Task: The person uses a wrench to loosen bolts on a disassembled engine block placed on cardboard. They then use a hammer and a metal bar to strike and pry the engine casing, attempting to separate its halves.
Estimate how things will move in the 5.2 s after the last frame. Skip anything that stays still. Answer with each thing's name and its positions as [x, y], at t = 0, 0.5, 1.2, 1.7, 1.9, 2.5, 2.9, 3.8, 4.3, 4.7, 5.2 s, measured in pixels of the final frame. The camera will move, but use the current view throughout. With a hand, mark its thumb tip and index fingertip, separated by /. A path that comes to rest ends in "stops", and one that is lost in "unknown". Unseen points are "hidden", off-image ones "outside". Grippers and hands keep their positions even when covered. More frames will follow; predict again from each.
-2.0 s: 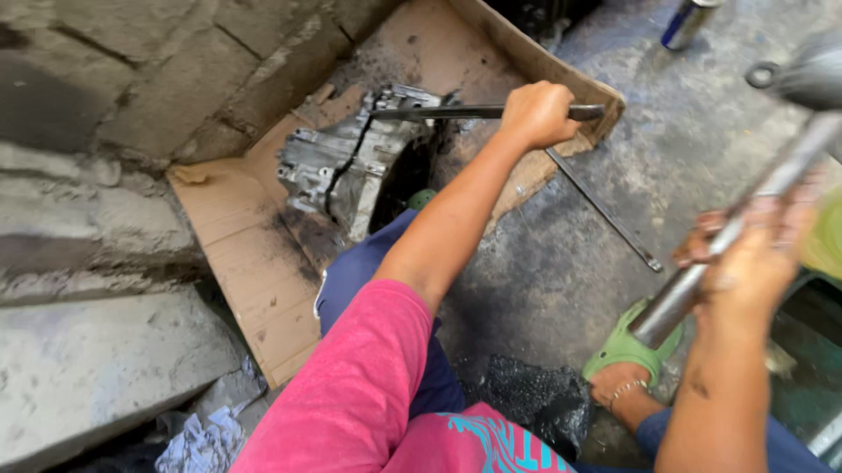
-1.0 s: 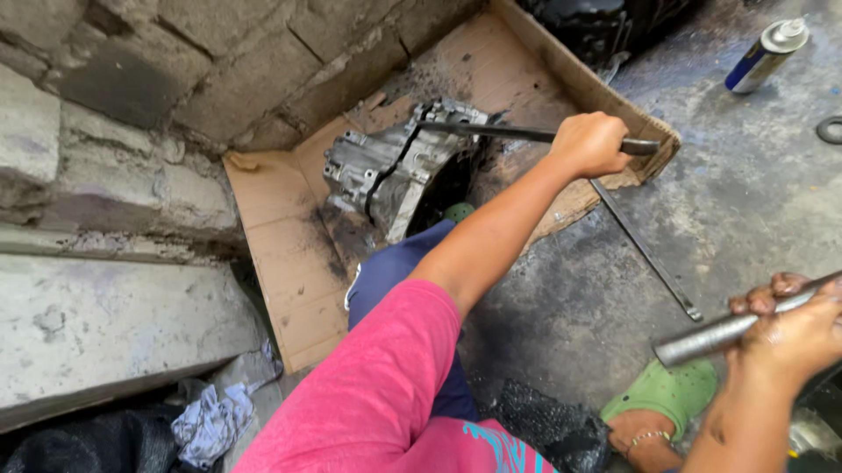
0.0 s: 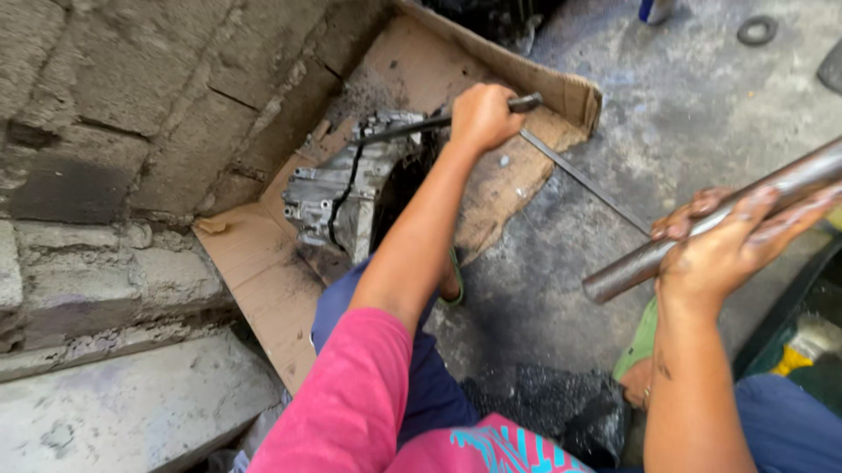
dark metal pry bar: [445, 121] [320, 150] [375, 165] [393, 154] [388, 156] [412, 140] [401, 148] [404, 145] [404, 145] [401, 147] [386, 155]
black mallet with metal handle: [763, 197] [695, 191] [653, 171] [651, 169] [664, 165] [664, 194] [654, 186] [636, 224] [543, 188] [630, 172] [610, 167]
left hand: [522, 113]/[517, 111] [303, 110]/[304, 116] [446, 139]/[445, 143] [460, 114]/[455, 126] [455, 114]/[445, 122] [475, 90]/[475, 88] [464, 113]/[465, 84] [471, 107]/[463, 85] [474, 107]/[463, 99] [465, 115]/[459, 107] [447, 103]/[437, 109]
right hand: [762, 198]/[834, 188] [723, 158]/[693, 175] [657, 168]/[677, 143] [651, 183]/[690, 141] [666, 178]/[695, 141] [678, 172]/[659, 184] [647, 217]/[714, 146] [629, 197]/[634, 190] [542, 234]/[550, 171] [665, 197]/[682, 151] [608, 213]/[645, 141]

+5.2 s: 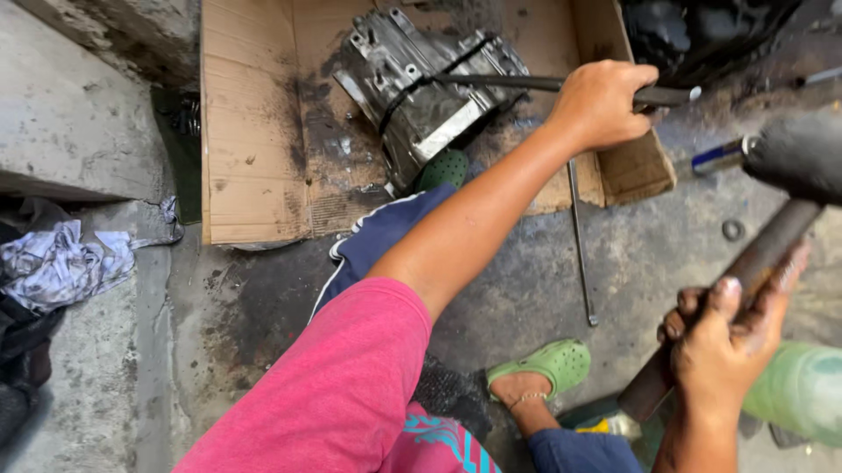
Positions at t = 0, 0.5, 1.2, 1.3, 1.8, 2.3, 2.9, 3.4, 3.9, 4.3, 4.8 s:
dark metal pry bar: [560, 85] [568, 112] [556, 113] [537, 113] [520, 147] [519, 153] [523, 157] [523, 156] [520, 155] stops
black mallet with metal handle: [763, 256] [787, 310] [752, 314] [748, 311] [743, 313] [665, 307] [757, 427] [722, 422] [713, 354] [726, 366] [783, 457]
left hand: [667, 101]/[647, 95] [690, 128]/[651, 140] [675, 142]/[657, 134] [648, 143]/[629, 141] [633, 184]/[585, 194] [625, 194]/[577, 199] [626, 197]/[590, 200] [627, 200]/[593, 196] [613, 214]/[603, 203] [626, 193]/[593, 196] [609, 197]/[580, 196]
right hand: [729, 283]/[805, 260] [811, 302]/[780, 307] [774, 310]/[763, 308] [762, 309]/[780, 296] [681, 336]/[762, 333] [632, 355]/[699, 328] [726, 438]/[815, 442] [661, 396]/[735, 391] [656, 382]/[720, 370] [656, 379]/[717, 370] [783, 472]/[841, 472]

